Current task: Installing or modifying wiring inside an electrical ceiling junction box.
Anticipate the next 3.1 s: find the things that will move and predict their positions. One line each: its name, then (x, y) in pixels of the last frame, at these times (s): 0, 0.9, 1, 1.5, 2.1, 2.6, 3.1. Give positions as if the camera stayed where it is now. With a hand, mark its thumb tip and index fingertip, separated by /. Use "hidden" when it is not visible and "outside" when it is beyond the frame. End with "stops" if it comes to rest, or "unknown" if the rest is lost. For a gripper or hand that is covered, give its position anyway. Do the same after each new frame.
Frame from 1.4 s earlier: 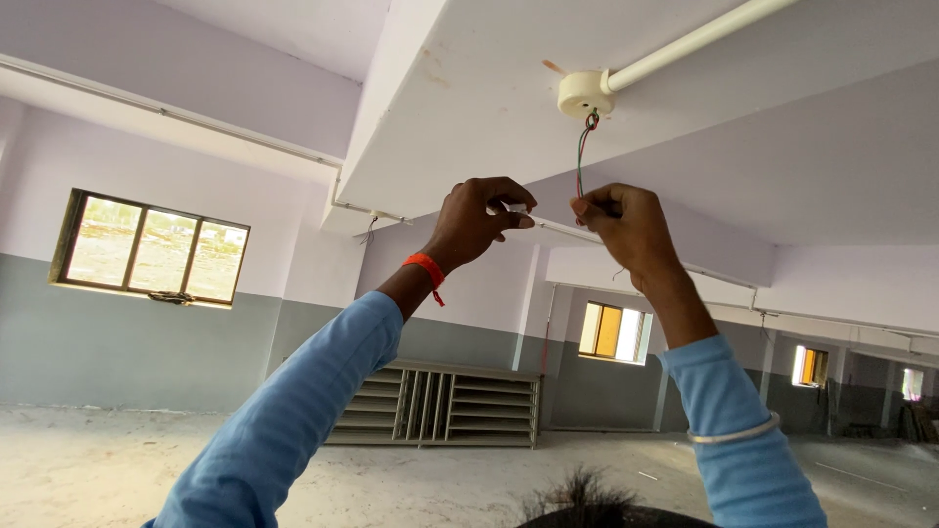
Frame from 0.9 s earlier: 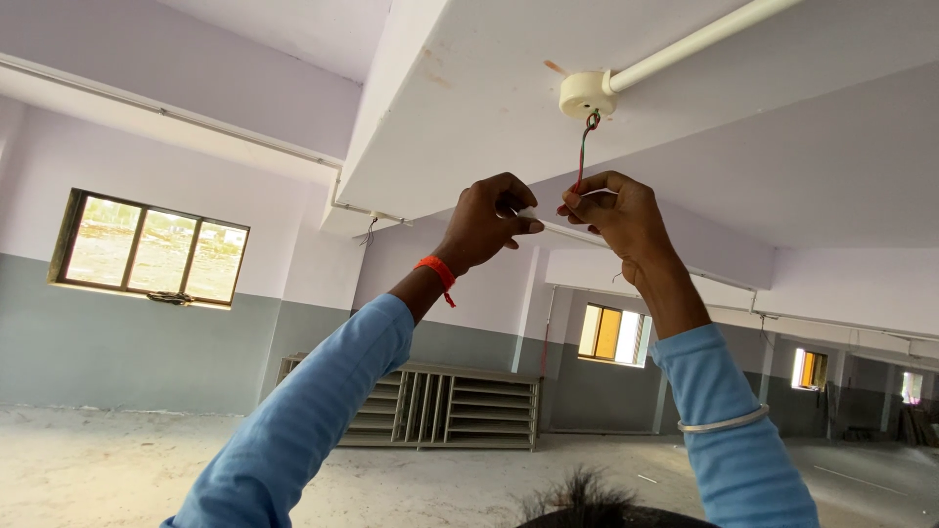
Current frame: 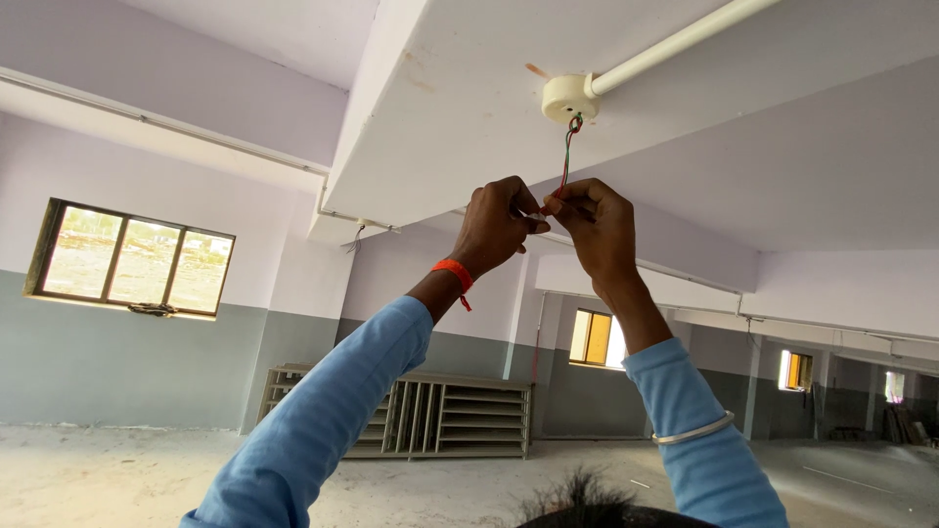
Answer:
red wire: (566, 166) (562, 165) (561, 164) (561, 160) (543, 161) stops
left hand: (540, 217)/(531, 214) (550, 218)/(535, 211) (549, 221)/(535, 213) (563, 219)/(542, 212) (547, 219)/(542, 205) (538, 223)/(537, 214) (542, 215)/(539, 205)
right hand: (546, 200)/(551, 199) (550, 202)/(553, 199) (551, 205)/(556, 201) (555, 204)/(560, 202) (576, 199)/(589, 180) (551, 207)/(555, 196) (547, 204)/(557, 199)

